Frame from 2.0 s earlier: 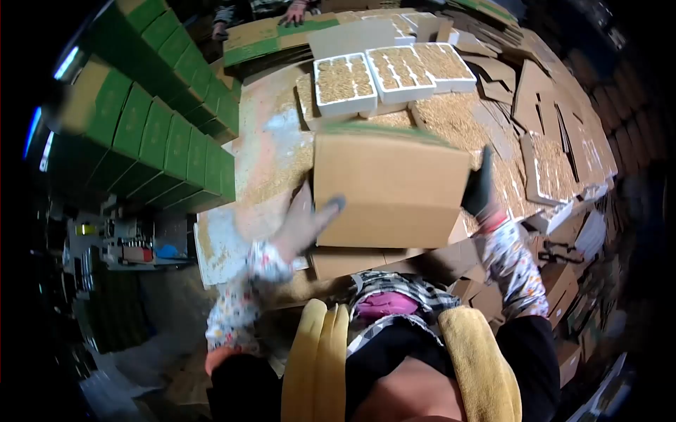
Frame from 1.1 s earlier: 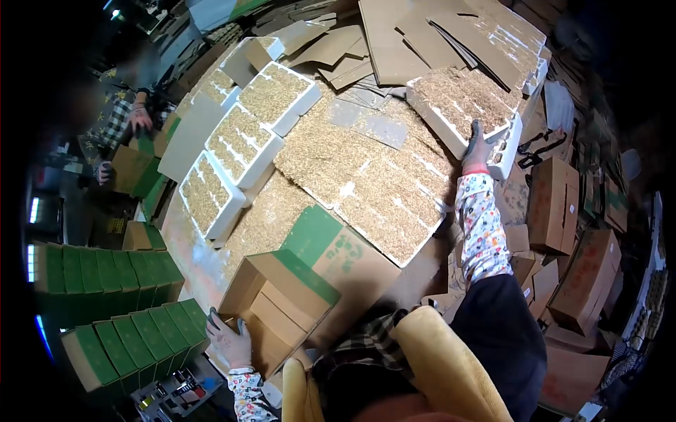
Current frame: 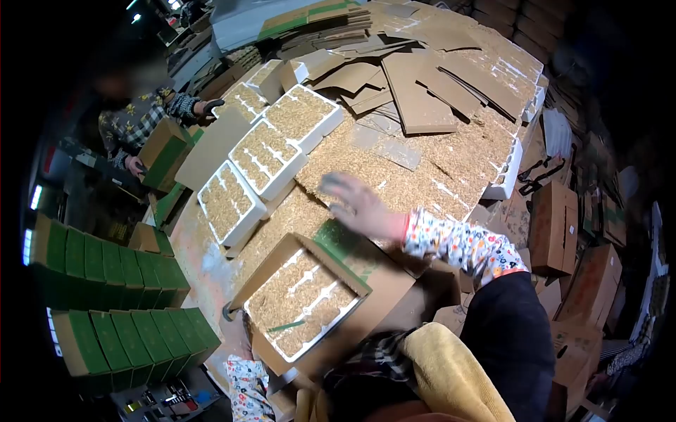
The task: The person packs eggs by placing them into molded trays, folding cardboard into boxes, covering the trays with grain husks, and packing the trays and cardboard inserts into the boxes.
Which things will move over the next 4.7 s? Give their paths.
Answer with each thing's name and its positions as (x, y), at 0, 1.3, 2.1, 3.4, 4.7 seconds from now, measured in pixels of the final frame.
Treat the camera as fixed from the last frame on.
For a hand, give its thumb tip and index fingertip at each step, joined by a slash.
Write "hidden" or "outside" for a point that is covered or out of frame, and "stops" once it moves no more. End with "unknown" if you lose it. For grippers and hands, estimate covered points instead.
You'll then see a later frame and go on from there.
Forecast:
bunch of cardboard inserts: (419, 93) (371, 152) (362, 148) (343, 154) (343, 154)
creased cardboard insert: hidden hidden hidden (254, 289) (239, 327)
left hand: (241, 309)/(238, 302) (314, 176)/(303, 157) (354, 160)/(335, 162) (225, 282)/(234, 268) (234, 345)/(206, 302)
right hand: (341, 217)/(330, 183) (437, 135)/(430, 123) (378, 148)/(390, 125) (260, 298)/(247, 288) (273, 300)/(270, 288)

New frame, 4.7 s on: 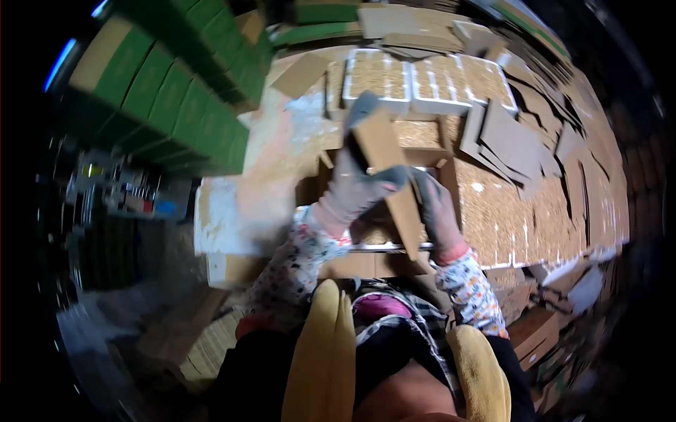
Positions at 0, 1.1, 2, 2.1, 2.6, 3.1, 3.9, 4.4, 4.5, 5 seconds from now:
green and brown cardboard box: (389, 203) (381, 194) (381, 199) (369, 182) hidden (73, 69) (86, 52) stops
creased cardboard insert: (389, 174) (373, 183) (363, 203) (368, 168) hidden hidden hidden hidden hidden hidden
green and brown cardboard box: hidden hidden hidden hidden (329, 213) (329, 213) (376, 225) (401, 200) (436, 225) (407, 243)
left hand: (394, 184)/(374, 123) (403, 236)/(412, 201) (336, 193)/(331, 198) (280, 169)/(292, 168) (69, 121)/(70, 124) (82, 132)/(89, 125) (333, 252)/(299, 230) (299, 152)/(295, 138) (355, 223)/(331, 212) (370, 225)/(364, 191)
right hand: (420, 182)/(409, 172) (431, 217)/(453, 184) (423, 204)/(430, 184) (418, 186)/(417, 171) unknown

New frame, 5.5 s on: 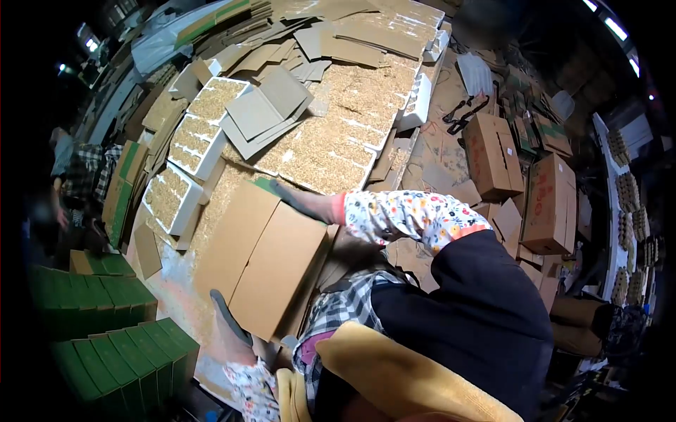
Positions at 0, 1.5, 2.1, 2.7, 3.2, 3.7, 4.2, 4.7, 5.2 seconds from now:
green and brown cardboard box: (262, 258) (256, 267) (270, 260) (250, 263) (254, 258) (250, 278) (249, 261) (250, 267) (209, 380)
white foam egg tray with husks: (325, 160) (266, 180) (236, 242) (247, 261) (270, 281) (270, 281) hidden hidden hidden
creased cardboard insert: (266, 102) (266, 102) (266, 102) (266, 102) (260, 103) (241, 210) (255, 264) (253, 266) (214, 384)
left hand: (254, 318)/(227, 306) (190, 278)/(188, 268) (183, 282)/(190, 274) (179, 282)/(189, 272) (191, 278)/(196, 278) (187, 281)/(182, 281) (233, 286)/(225, 275) (241, 312)/(244, 310) (265, 363)/(265, 360)
right hand: (290, 179)/(265, 188) (301, 141)/(288, 150) (225, 197)/(231, 188) (242, 226)/(237, 201) (287, 92)/(292, 80) (250, 262)/(244, 260) (261, 229)/(247, 228) (265, 236)/(266, 233) (224, 350)/(213, 333)

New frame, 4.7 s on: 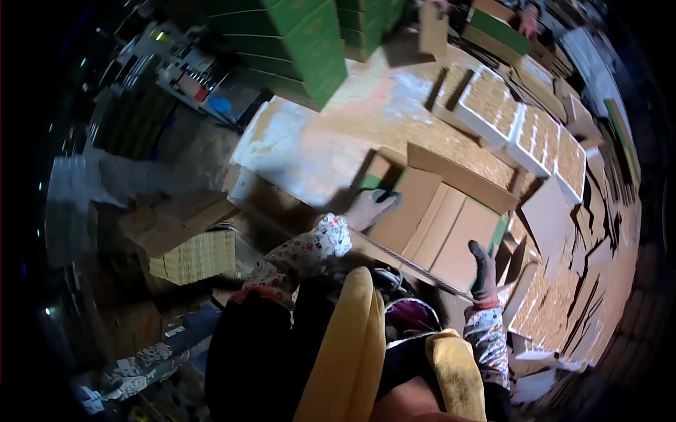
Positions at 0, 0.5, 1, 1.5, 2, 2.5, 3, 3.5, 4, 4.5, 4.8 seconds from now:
green and brown cardboard box: (441, 224) (291, 133) stops
creased cardboard insert: (441, 227) (280, 134) stops
stack of flattened boxes: (382, 179) (382, 179) (491, 267) (491, 287) (423, 256) (436, 323) (431, 238) (409, 247) stops
green and brown cardboard box: hidden (414, 197) (469, 246) (479, 247) (426, 241) (505, 263) (515, 215) (484, 217) (527, 262) (475, 212) (467, 236)
left hand: (386, 199)/(383, 197) (316, 210)/(318, 209) (392, 240)/(386, 195) (412, 210)/(415, 192) (361, 260)/(368, 223) (420, 297)/(450, 262) (469, 133)/(464, 131) (424, 136)/(420, 141) (477, 254)/(454, 235) (462, 214)/(455, 151) (458, 209)/(440, 151)
right hand: (472, 247)/(469, 240) (342, 174)/(360, 159) (518, 295)/(519, 286) (542, 303)/(549, 290) (490, 298)/(487, 292) (531, 273)/(532, 259) (455, 280)/(480, 261) (563, 246)/(567, 239) (571, 272)/(567, 247) (507, 211)/(533, 196) (478, 273)/(513, 239)

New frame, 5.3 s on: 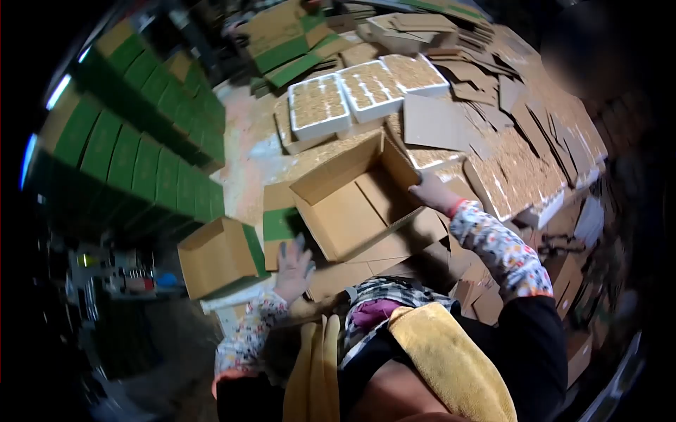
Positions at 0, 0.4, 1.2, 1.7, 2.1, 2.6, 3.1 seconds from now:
green and brown cardboard box: (357, 197) (344, 204) (357, 202) (354, 204) (353, 202) (348, 200) (349, 197)
white foam egg tray with husks: (505, 177) (508, 177) (431, 147) (358, 205) (358, 205) hidden hidden
creased cardboard insert: (456, 190) (456, 190) (456, 190) (456, 190) (458, 192) (340, 206) (350, 203)
left hand: (314, 259)/(305, 238) (291, 193)/(288, 173) (291, 172)/(297, 168) (296, 197)/(293, 184) (301, 188)/(291, 183) (342, 222)/(340, 195) (297, 203)/(288, 201)
right hand: (409, 179)/(413, 162) (501, 198)/(504, 202) (480, 167)/(479, 142) (443, 173)/(457, 146) (475, 192)/(474, 185) (353, 173)/(338, 158) (396, 166)/(389, 154)

